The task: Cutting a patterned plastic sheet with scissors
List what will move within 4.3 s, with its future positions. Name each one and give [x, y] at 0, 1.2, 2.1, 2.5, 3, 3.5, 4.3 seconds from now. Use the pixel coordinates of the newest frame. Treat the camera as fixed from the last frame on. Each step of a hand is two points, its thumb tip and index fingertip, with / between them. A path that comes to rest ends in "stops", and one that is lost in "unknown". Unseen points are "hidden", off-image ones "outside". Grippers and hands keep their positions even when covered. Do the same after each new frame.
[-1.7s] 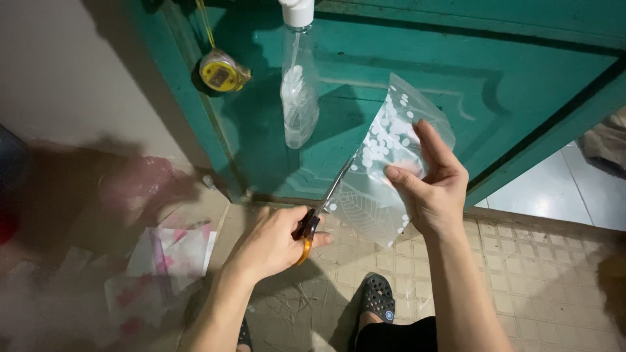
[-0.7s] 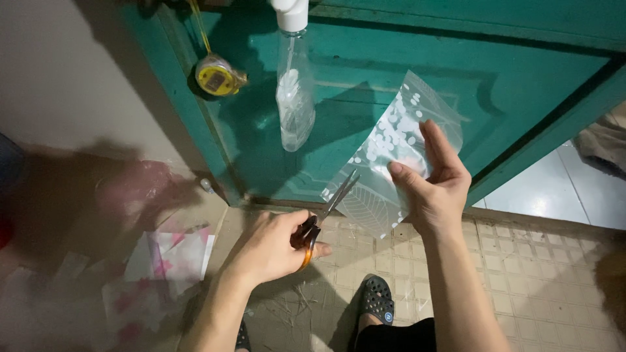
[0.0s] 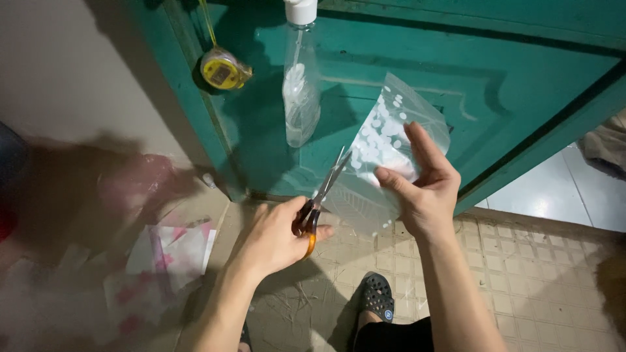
orange-handled scissors: [317, 203] [313, 203] [312, 202] [303, 197] [312, 198] [290, 184] [275, 183]
translucent leaf-patterned plastic sheet: [384, 156] [381, 155] [383, 147] [377, 153] [384, 157] [367, 160] [346, 180]
left hand: [339, 230]/[312, 226] [337, 226]/[308, 231] [334, 222]/[308, 230] [326, 216]/[312, 211] [336, 223]/[323, 201] [322, 203]/[306, 174] [314, 201]/[298, 182]
right hand: [373, 173]/[415, 127] [363, 184]/[397, 132] [356, 192]/[390, 135] [366, 191]/[398, 136] [378, 175]/[413, 137] [346, 201]/[369, 148] [336, 223]/[338, 180]

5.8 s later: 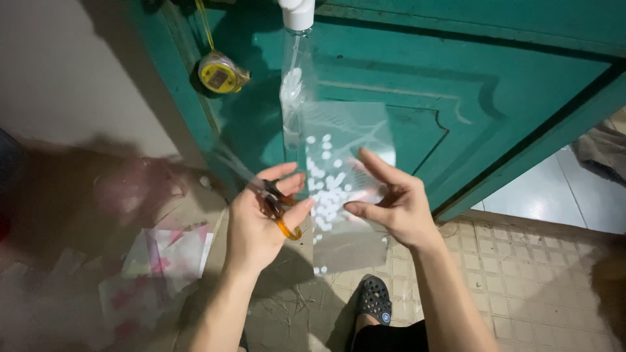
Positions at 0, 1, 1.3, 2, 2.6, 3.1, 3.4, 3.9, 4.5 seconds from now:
orange-handled scissors: [264, 191] [281, 206] [285, 210] [236, 182] [233, 184] [238, 179] [248, 179] [256, 184] [251, 182]
translucent leaf-patterned plastic sheet: [349, 186] [356, 235] [357, 206] [326, 172] [351, 177] [350, 172] [363, 167] [362, 170] [360, 170]
left hand: [317, 203]/[296, 169] [295, 207]/[299, 198] [308, 223]/[308, 183] [293, 183]/[268, 178] [294, 184]/[261, 176] [294, 184]/[263, 174] [301, 188]/[274, 175] [308, 193]/[279, 179] [305, 191]/[277, 179]
right hand: [341, 215]/[362, 148] [372, 199]/[340, 163] [364, 190]/[363, 150] [379, 191]/[344, 180] [353, 194]/[356, 183] [359, 187]/[357, 181] [368, 179]/[367, 176] [366, 182]/[365, 173] [361, 185]/[363, 176]

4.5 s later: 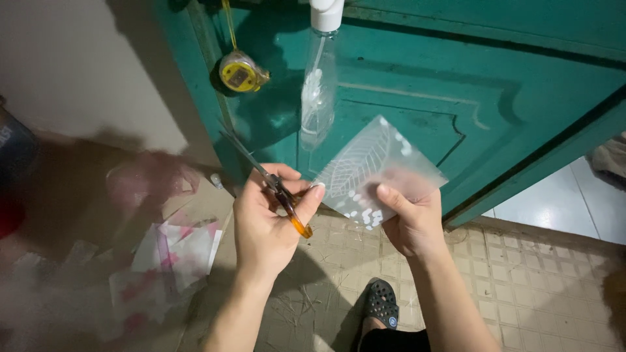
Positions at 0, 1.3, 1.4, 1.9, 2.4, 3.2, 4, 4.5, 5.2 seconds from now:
orange-handled scissors: [271, 182] [317, 205] stops
translucent leaf-patterned plastic sheet: [379, 173] [415, 160] [415, 160] [413, 161] [415, 162] [409, 164] [398, 168] [395, 169] [384, 173]
left hand: [324, 192]/[297, 179] [323, 228]/[312, 223] [321, 228]/[313, 222] [320, 228]/[314, 221] [319, 228]/[317, 214] [315, 226]/[316, 205] [319, 223]/[315, 219] [319, 222]/[313, 224] [320, 218]/[308, 225]
right hand: [378, 188]/[380, 179] [406, 175]/[421, 165] [405, 175]/[420, 166] [402, 175]/[415, 166] [404, 176]/[418, 167] [398, 178]/[411, 167] [388, 178]/[399, 171] [385, 180]/[396, 174] [379, 183]/[387, 180]

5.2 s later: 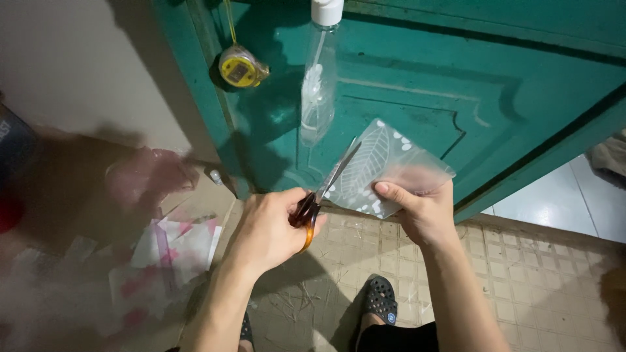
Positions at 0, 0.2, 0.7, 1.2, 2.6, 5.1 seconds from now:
orange-handled scissors: [317, 199] [316, 197] [317, 198] [317, 195] [314, 194] [228, 179]
translucent leaf-patterned plastic sheet: [385, 169] [384, 169] [379, 174] [377, 174] [369, 181] [402, 159]
left hand: [321, 213]/[308, 220] [320, 212]/[306, 221] [324, 215]/[308, 219] [328, 214]/[311, 219] [330, 219]/[311, 218] [316, 202]/[275, 147]
right hand: [380, 179]/[388, 176] [377, 178]/[386, 174] [371, 184]/[379, 180] [368, 186]/[376, 181] [356, 194]/[364, 185] [406, 174]/[410, 139]

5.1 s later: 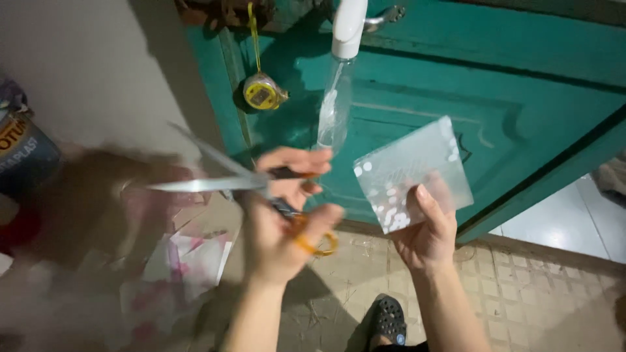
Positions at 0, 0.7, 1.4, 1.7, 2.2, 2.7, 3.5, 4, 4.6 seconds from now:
orange-handled scissors: [262, 188] [287, 184] [270, 179] [293, 188] [289, 189] [291, 186] [293, 185] [290, 184] [281, 181]
translucent leaf-patterned plastic sheet: [413, 175] [387, 191] [374, 190] [383, 232] [383, 241] [375, 238] [367, 240] [365, 237] [362, 230]
left hand: [339, 210]/[304, 160] [341, 192]/[319, 175] [322, 185]/[301, 174] [339, 210]/[320, 188] [344, 212]/[323, 191] [337, 210]/[314, 177] [334, 206]/[311, 177] [330, 202]/[308, 176] [324, 197]/[301, 175]
right hand: [417, 189]/[420, 157] [409, 206]/[406, 166] [400, 209]/[402, 210] [430, 211]/[400, 203] [402, 216]/[397, 214] [393, 223]/[390, 211] [381, 226]/[378, 205] [384, 217]/[380, 213] [384, 217]/[375, 212]

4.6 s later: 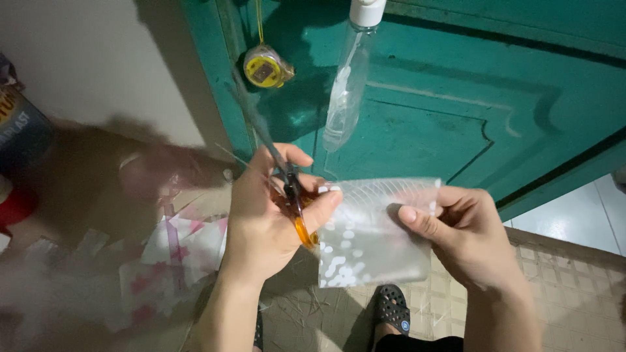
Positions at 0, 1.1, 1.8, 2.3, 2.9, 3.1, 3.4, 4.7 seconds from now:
orange-handled scissors: [286, 174] [251, 176] [348, 200] [352, 210] [353, 208] [352, 208] stops
translucent leaf-patterned plastic sheet: [377, 232] [361, 173] [471, 169] [476, 171] [474, 172] [472, 172] [469, 172] [462, 173]
left hand: [334, 194]/[308, 168] [303, 168]/[271, 167] [369, 230]/[345, 214] [360, 240]/[347, 215] [363, 235]/[332, 230] [360, 236]/[329, 231] [358, 236]/[326, 229] [355, 238]/[343, 207]
right hand: [401, 216]/[391, 210] [376, 200]/[365, 191] [470, 179]/[478, 175] [474, 180]/[480, 177] [471, 180]/[479, 170] [468, 182]/[477, 178] [468, 181]/[475, 173] [460, 181]/[471, 169]

